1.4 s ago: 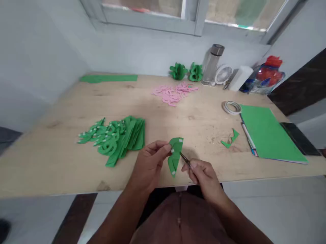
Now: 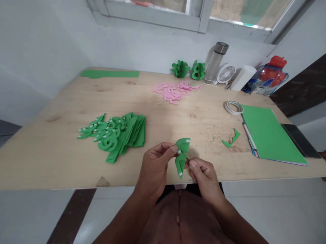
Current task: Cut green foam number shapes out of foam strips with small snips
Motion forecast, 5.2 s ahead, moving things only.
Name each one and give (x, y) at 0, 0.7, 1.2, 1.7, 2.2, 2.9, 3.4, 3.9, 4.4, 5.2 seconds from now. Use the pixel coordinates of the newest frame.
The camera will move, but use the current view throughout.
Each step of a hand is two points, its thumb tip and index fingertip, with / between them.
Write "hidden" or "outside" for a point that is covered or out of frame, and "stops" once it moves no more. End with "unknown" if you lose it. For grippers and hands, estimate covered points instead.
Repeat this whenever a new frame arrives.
green foam number cutout with white tape tabs: (182, 157) (183, 156) (183, 156) (185, 157) (186, 156) (187, 156) (179, 152) (174, 160) (173, 161) (170, 156)
small blue-handled snips: (188, 160) (189, 161) (190, 160) hidden hidden hidden (188, 160) (196, 142) (189, 144) (191, 149)
left hand: (181, 148)/(177, 148) (181, 148)/(177, 148) (182, 149)/(177, 150) (183, 149)/(179, 152) (186, 149)/(180, 152) (185, 148)/(180, 152) (177, 145)/(174, 147) (178, 153)/(175, 156) (178, 155)/(177, 155) (175, 153)/(172, 157)
right hand: (189, 160)/(185, 175) (189, 160)/(193, 180) (190, 160)/(195, 179) (191, 160)/(192, 179) (191, 158)/(188, 176) (189, 158)/(184, 174) (192, 161)/(187, 175) (187, 148)/(187, 153) (180, 150)/(185, 157) (192, 150)/(190, 161)

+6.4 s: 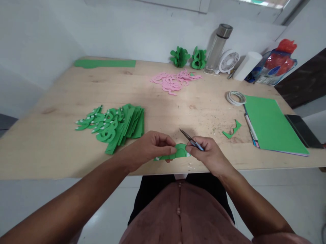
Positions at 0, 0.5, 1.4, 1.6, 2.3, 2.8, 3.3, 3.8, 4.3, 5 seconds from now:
green foam number cutout with white tape tabs: (174, 154) (172, 148) (170, 144) stops
small blue-handled snips: (193, 142) (195, 136) (187, 150) (188, 151) (197, 149) (199, 153) (196, 151) (194, 149) (191, 148) (191, 147)
left hand: (179, 150)/(177, 154) (180, 143)/(177, 147) (177, 138)/(173, 141) (177, 139)/(174, 141) (179, 142)/(175, 145) (173, 141)/(171, 144) (176, 140)/(171, 142) stops
right hand: (185, 148)/(189, 155) (194, 141)/(194, 149) (188, 153)/(193, 165) (189, 154)/(192, 166) (193, 153)/(198, 158) (195, 158)/(199, 163) (196, 153)/(199, 165) (195, 151)/(195, 163) (191, 150)/(193, 163) (191, 149)/(194, 160)

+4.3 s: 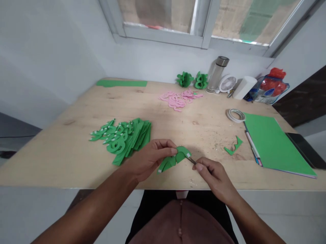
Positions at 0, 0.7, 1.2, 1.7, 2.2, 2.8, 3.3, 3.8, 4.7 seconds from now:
small blue-handled snips: (194, 162) (194, 161) (196, 159) (198, 158) (199, 158) (198, 157) (197, 159) (195, 156) (192, 156)
right hand: (194, 164)/(196, 177) (193, 163)/(196, 175) (194, 161)/(195, 170) (196, 160)/(197, 167) (196, 161)/(198, 160) (194, 162)/(199, 160) (195, 163)/(197, 160) (195, 158)/(197, 170) (194, 155)/(189, 167)

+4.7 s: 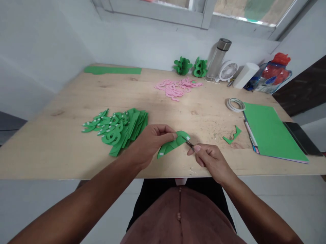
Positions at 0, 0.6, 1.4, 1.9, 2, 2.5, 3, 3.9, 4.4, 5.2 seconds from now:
green foam number cutout with white tape tabs: (173, 144) (173, 144) (173, 144) (173, 144) (173, 144) (172, 144) (172, 145) (172, 146) (171, 148) (170, 150)
left hand: (180, 136)/(178, 140) (181, 137)/(177, 140) (181, 138)/(177, 142) (181, 138)/(177, 141) (182, 137)/(177, 141) (181, 138)/(177, 142) (180, 139)/(177, 143) (181, 140)/(176, 144) (180, 143)/(175, 146) (182, 144)/(175, 149)
right hand: (193, 144)/(188, 156) (193, 144)/(187, 156) (191, 146)/(186, 158) (192, 146)/(185, 158) (192, 145)/(185, 158) (191, 147)/(185, 159) (191, 148)/(187, 161) (191, 150)/(188, 160) (192, 152)/(190, 163) (191, 152)/(192, 164)

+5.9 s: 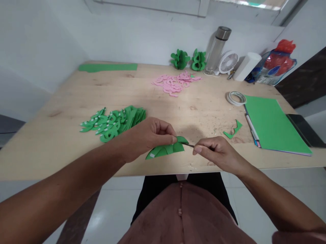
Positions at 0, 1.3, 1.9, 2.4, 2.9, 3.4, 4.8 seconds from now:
green foam number cutout with white tape tabs: (168, 148) (165, 153) (166, 154) (165, 150) (169, 149) (176, 141) (178, 138)
small blue-handled snips: (193, 146) (190, 151) (190, 153) (195, 148) (192, 135) (194, 128) (196, 124)
small semicircular green foam offcut: (178, 147) (177, 154) (177, 159) (138, 182) stops
left hand: (181, 140)/(175, 146) (178, 148)/(174, 152) (179, 151)/(175, 154) (176, 145)/(172, 148) (179, 142)/(175, 147) (177, 143)/(176, 145) (176, 140)/(172, 144)
right hand: (192, 147)/(196, 161) (193, 149)/(195, 166) (192, 151)/(195, 167) (198, 148)/(197, 161) (181, 141)/(185, 147) (185, 135)/(190, 141) (188, 131)/(193, 138)

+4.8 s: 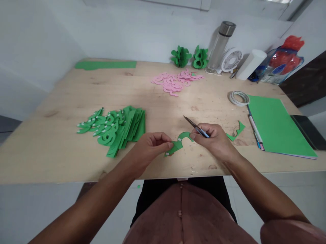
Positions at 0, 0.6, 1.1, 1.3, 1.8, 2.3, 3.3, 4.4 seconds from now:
green foam number cutout with white tape tabs: (178, 143) (179, 143) (180, 147) (182, 152) (184, 153) (184, 153) (184, 152) (188, 151)
small blue-handled snips: (198, 128) (194, 146) (198, 140) (194, 136) (190, 150) (191, 151) (190, 150) (194, 148)
left hand: (176, 145)/(173, 149) (171, 144)/(171, 149) (170, 147)/(170, 152) (172, 150)/(171, 156) (174, 151)/(173, 157) (175, 151)/(173, 155) (175, 149)/(173, 155) (178, 147)/(177, 153)
right hand: (189, 135)/(194, 142) (189, 150)/(198, 160) (194, 143)/(199, 151) (193, 137)/(200, 148) (190, 151)/(194, 161) (191, 154)/(192, 162) (192, 153)/(192, 163) (192, 151)/(194, 159)

